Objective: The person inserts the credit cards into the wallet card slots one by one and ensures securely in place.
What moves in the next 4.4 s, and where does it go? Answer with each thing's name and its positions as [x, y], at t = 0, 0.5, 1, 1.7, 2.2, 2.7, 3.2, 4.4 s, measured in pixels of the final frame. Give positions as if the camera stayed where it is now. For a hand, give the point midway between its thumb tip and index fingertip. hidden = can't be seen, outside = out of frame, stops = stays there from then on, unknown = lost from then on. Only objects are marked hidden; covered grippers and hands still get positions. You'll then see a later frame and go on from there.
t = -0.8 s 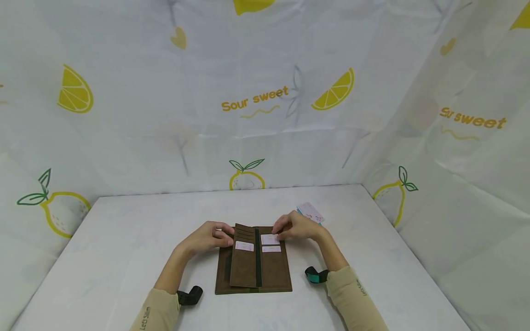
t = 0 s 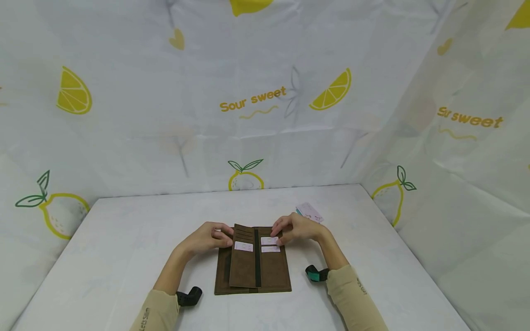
right hand: [281, 242] [281, 243] [285, 228] [311, 208] [314, 209] [316, 209] [315, 210] [310, 202]

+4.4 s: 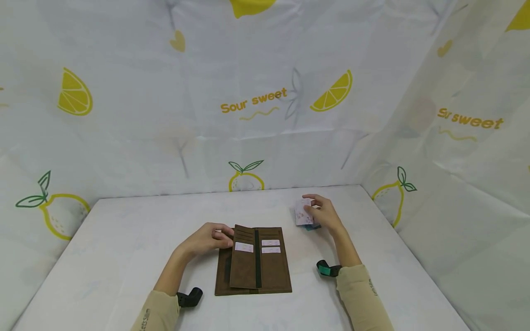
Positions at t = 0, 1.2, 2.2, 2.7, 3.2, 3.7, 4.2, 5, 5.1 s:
pink floral card: [304, 212] [268, 214] [250, 227] [247, 228] stops
right hand: [311, 203] [278, 207] [262, 219] [261, 220] [260, 220] [258, 221] [256, 222] stops

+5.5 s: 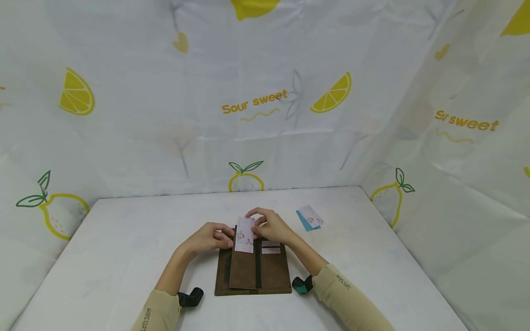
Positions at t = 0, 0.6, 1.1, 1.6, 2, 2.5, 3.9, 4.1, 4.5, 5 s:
right hand: [254, 224] [254, 228] [254, 234] [254, 237] [254, 238] [254, 239] [254, 242] [257, 237] [275, 219] [296, 207]

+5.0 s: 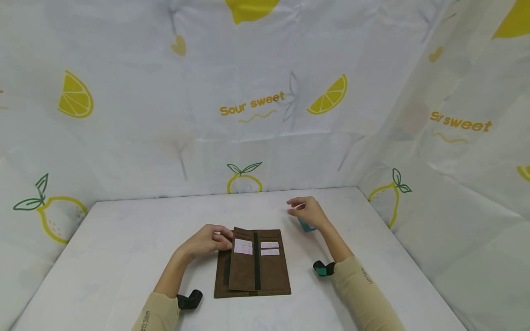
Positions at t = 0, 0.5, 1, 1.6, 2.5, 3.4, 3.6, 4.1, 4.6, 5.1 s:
pink floral card: [308, 214] [308, 212] [308, 212] [311, 211] [297, 214] [277, 218] [275, 220] [271, 226] stops
right hand: [294, 208] [312, 209] [315, 211] [316, 210] [303, 204] [288, 210] [287, 213] [282, 217] stops

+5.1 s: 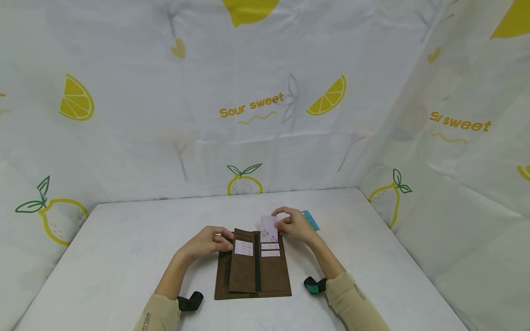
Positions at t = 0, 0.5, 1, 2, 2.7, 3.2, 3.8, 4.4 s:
right hand: [280, 221] [280, 222] [280, 223] [279, 230] [279, 234] stops

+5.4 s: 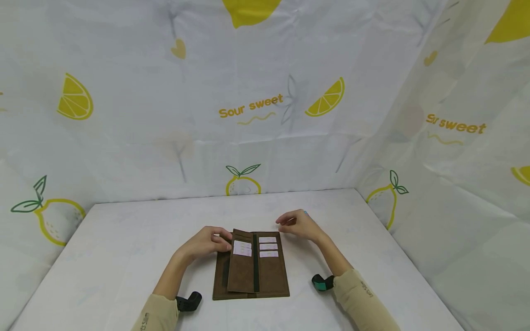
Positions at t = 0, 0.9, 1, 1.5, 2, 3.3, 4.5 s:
teal card: [307, 219] [304, 221] [304, 221] [305, 221] [308, 221] [293, 219] [256, 221]
right hand: [285, 227] [310, 216] [309, 217] [309, 216] [313, 215] [301, 211] [267, 215]

